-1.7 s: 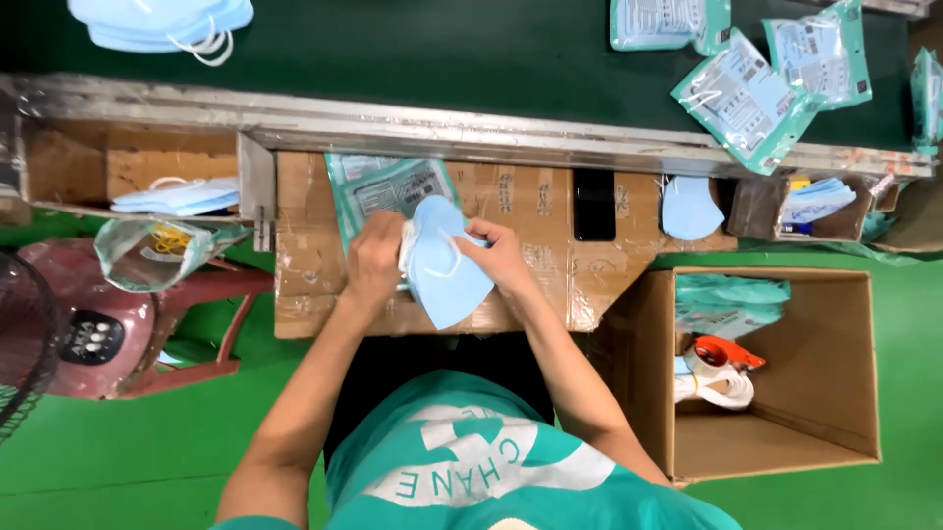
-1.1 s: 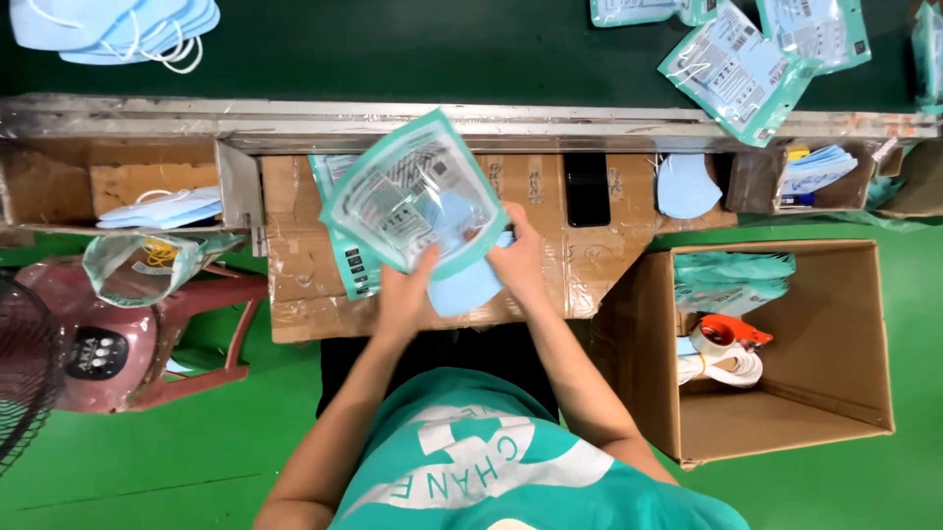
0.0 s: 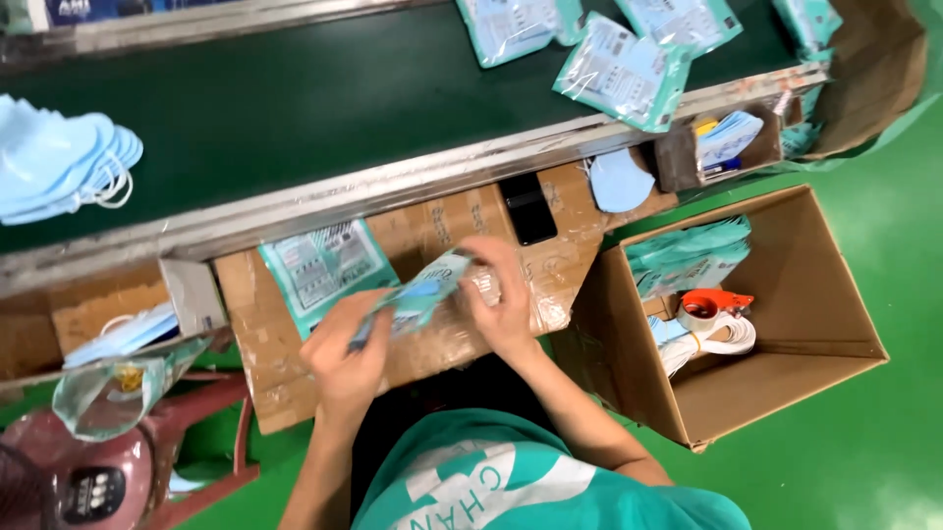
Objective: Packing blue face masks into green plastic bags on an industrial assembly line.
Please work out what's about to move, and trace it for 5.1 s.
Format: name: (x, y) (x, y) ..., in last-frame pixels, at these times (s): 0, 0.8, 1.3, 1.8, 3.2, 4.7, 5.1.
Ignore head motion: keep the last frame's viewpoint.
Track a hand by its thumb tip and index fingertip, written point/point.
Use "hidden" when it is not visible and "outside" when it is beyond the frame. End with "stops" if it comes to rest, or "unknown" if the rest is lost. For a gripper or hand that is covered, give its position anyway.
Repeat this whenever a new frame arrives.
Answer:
green plastic mask bag: (417, 296) (415, 336) (406, 354) (336, 325) (545, 91) stops
stack of blue face masks: (417, 299) (415, 342) (414, 357) (343, 338) (545, 87) stops
stack of blue face masks: (66, 162) (66, 162) (66, 162) (66, 162) (263, 103) (487, 275) (482, 281)
left hand: (398, 308)/(393, 293) (380, 319)/(375, 311) (407, 329)/(403, 321) (279, 314)/(278, 310) (265, 135)/(265, 103) (488, 302)/(444, 234) (486, 305)/(456, 242)
right hand: (462, 279)/(462, 253) (448, 303)/(453, 297) (428, 327)/(428, 314) (488, 287)/(485, 284) (478, 256)/(474, 239) (482, 293)/(497, 238) (469, 301)/(487, 241)

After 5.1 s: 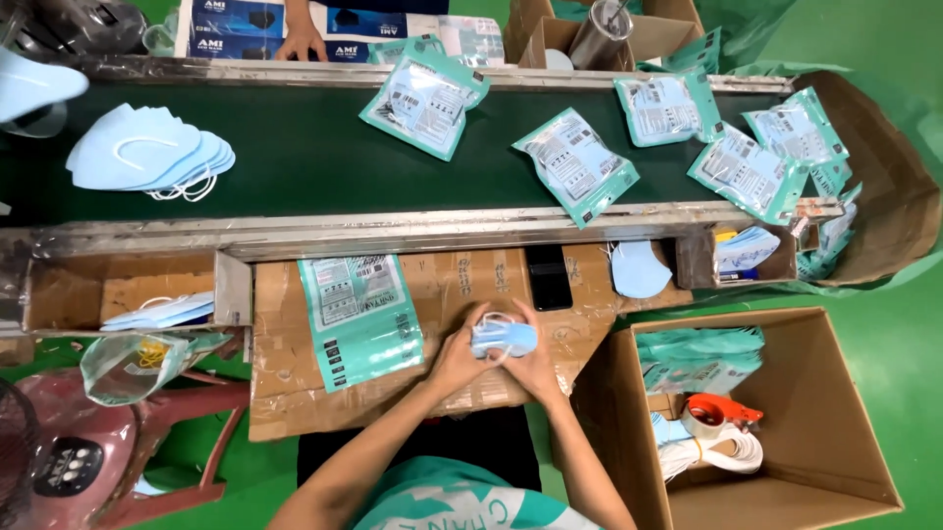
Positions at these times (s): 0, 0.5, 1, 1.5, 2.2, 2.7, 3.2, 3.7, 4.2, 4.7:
green plastic mask bag: (361, 318) (361, 318) (361, 318) (358, 309) (398, 303) (397, 293) (407, 282) (444, 332) (449, 360) (440, 368)
stack of blue face masks: (504, 339) (502, 330) (506, 317) (445, 312) (434, 349) (447, 356) (425, 293) (444, 335) (451, 365) (443, 375)
left hand: (503, 363)/(486, 298) (501, 347)/(485, 302) (480, 340)/(469, 307) (367, 327)/(371, 317) (413, 328)/(407, 327) (419, 339)/(406, 323) (431, 338)/(425, 323) (437, 336)/(431, 302) (406, 336)/(403, 322) (421, 347)/(420, 342)
right hand: (488, 356)/(515, 302) (483, 354)/(514, 299) (520, 331)/(520, 321) (472, 306)/(467, 295) (435, 328)/(446, 316) (447, 320)/(476, 283) (449, 333)/(441, 318) (465, 343)/(472, 325) (496, 312)/(496, 311) (478, 334)/(481, 333)

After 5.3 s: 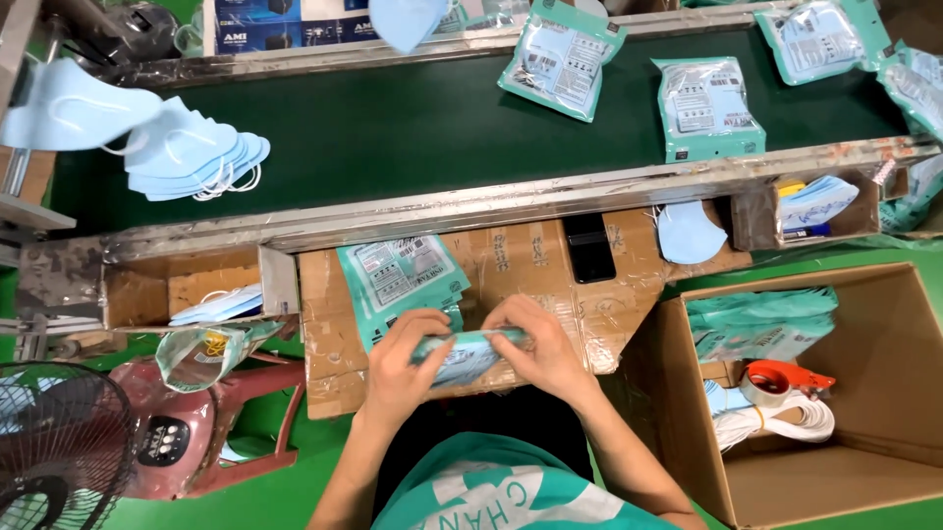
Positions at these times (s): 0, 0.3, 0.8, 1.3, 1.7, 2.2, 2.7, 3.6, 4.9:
green plastic mask bag: (466, 356) (474, 367) (448, 314) (597, 133) stops
stack of blue face masks: (466, 362) (473, 375) (452, 326) (593, 131) stops
stack of blue face masks: (196, 159) (196, 159) (196, 159) (196, 159) (316, 138) (448, 262) (564, 345) (586, 307) (537, 290)
left hand: (451, 343)/(446, 330) (459, 346)/(455, 340) (380, 296)/(383, 291) (309, 205)/(285, 165) (356, 153)/(329, 105) (463, 229)/(474, 208) (539, 337)/(536, 282) (546, 320)/(531, 265) (473, 313)/(469, 287)
right hand: (489, 339)/(490, 330) (476, 349)/(477, 336) (488, 331)/(481, 303) (506, 274)/(497, 261) (527, 320)/(516, 315) (549, 291)/(579, 240) (576, 330)/(573, 304) (573, 326)/(608, 261) (570, 293)/(571, 275)

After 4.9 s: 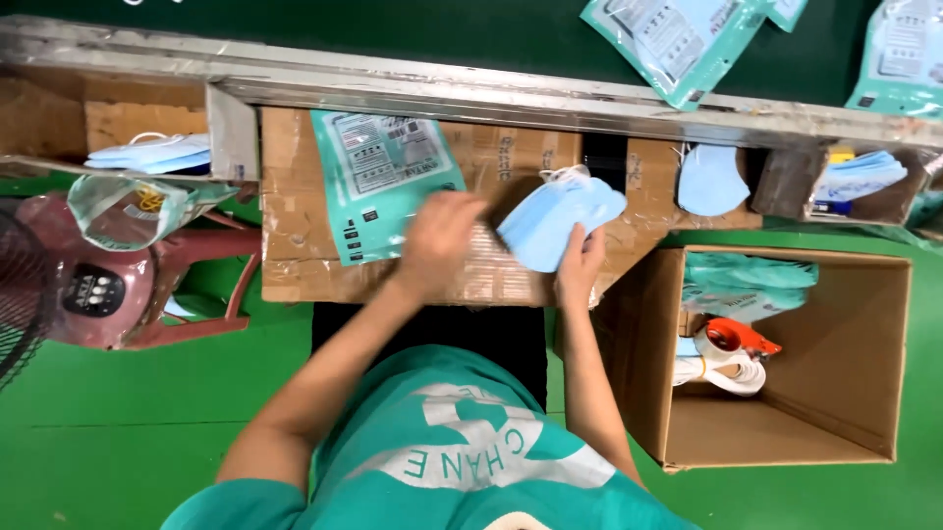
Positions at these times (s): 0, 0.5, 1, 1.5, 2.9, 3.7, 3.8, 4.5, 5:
green plastic mask bag: (386, 180) (376, 167) (401, 167) (421, 167) (496, 262) (596, 139) (671, 55) (725, 46) (725, 46)
stack of blue face masks: (560, 221) (447, 209) (457, 231) (471, 219) (469, 269) (557, 129) (627, 74) (653, 53) (653, 53)
stack of blue face masks: outside outside outside outside outside outside outside (558, 216) (537, 241)
left hand: (473, 228)/(476, 199) (412, 196)/(415, 183) (437, 226)/(432, 219) (457, 230)/(446, 207) (435, 214)/(436, 202) (427, 136)/(397, 79) (385, 63)/outside (522, 251)/(547, 208) (520, 268)/(497, 182)
right hand: (576, 226)/(581, 206) (463, 195)/(468, 178) (465, 213)/(479, 205) (487, 203)/(500, 185) (538, 216)/(539, 214) (578, 157)/(593, 149) (613, 121)/(645, 96) (536, 240)/(548, 204) (518, 261)/(553, 203)

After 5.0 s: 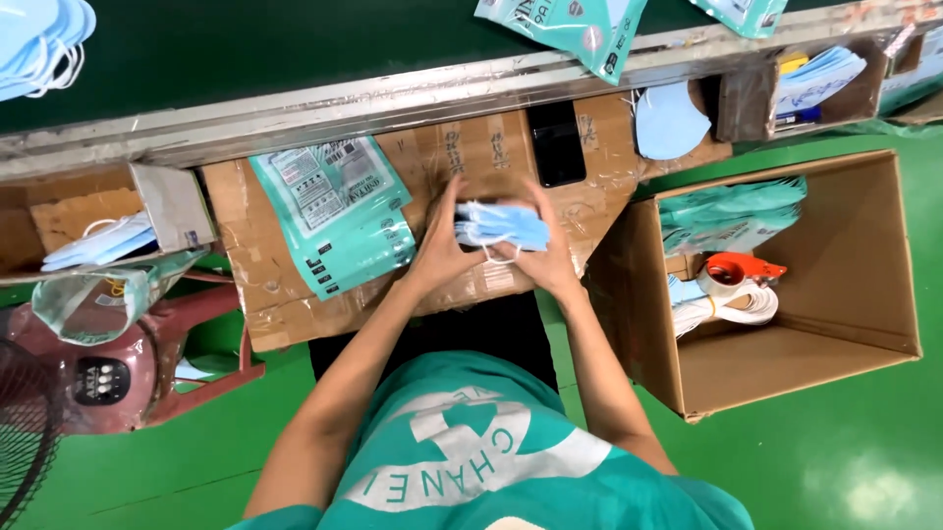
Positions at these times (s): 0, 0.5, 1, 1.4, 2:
green plastic mask bag: (333, 211) (333, 211) (306, 186) (295, 188) (362, 172)
stack of blue face masks: (501, 227) (505, 203) (404, 210) (408, 232) (440, 236)
left hand: (498, 253)/(455, 171) (477, 230)/(469, 183) (362, 213)/(363, 198) (357, 221)/(355, 209) (375, 235)/(345, 213)
right hand: (493, 247)/(517, 181) (508, 229)/(512, 206) (436, 192)/(432, 172) (412, 216)/(413, 207) (451, 211)/(453, 196)

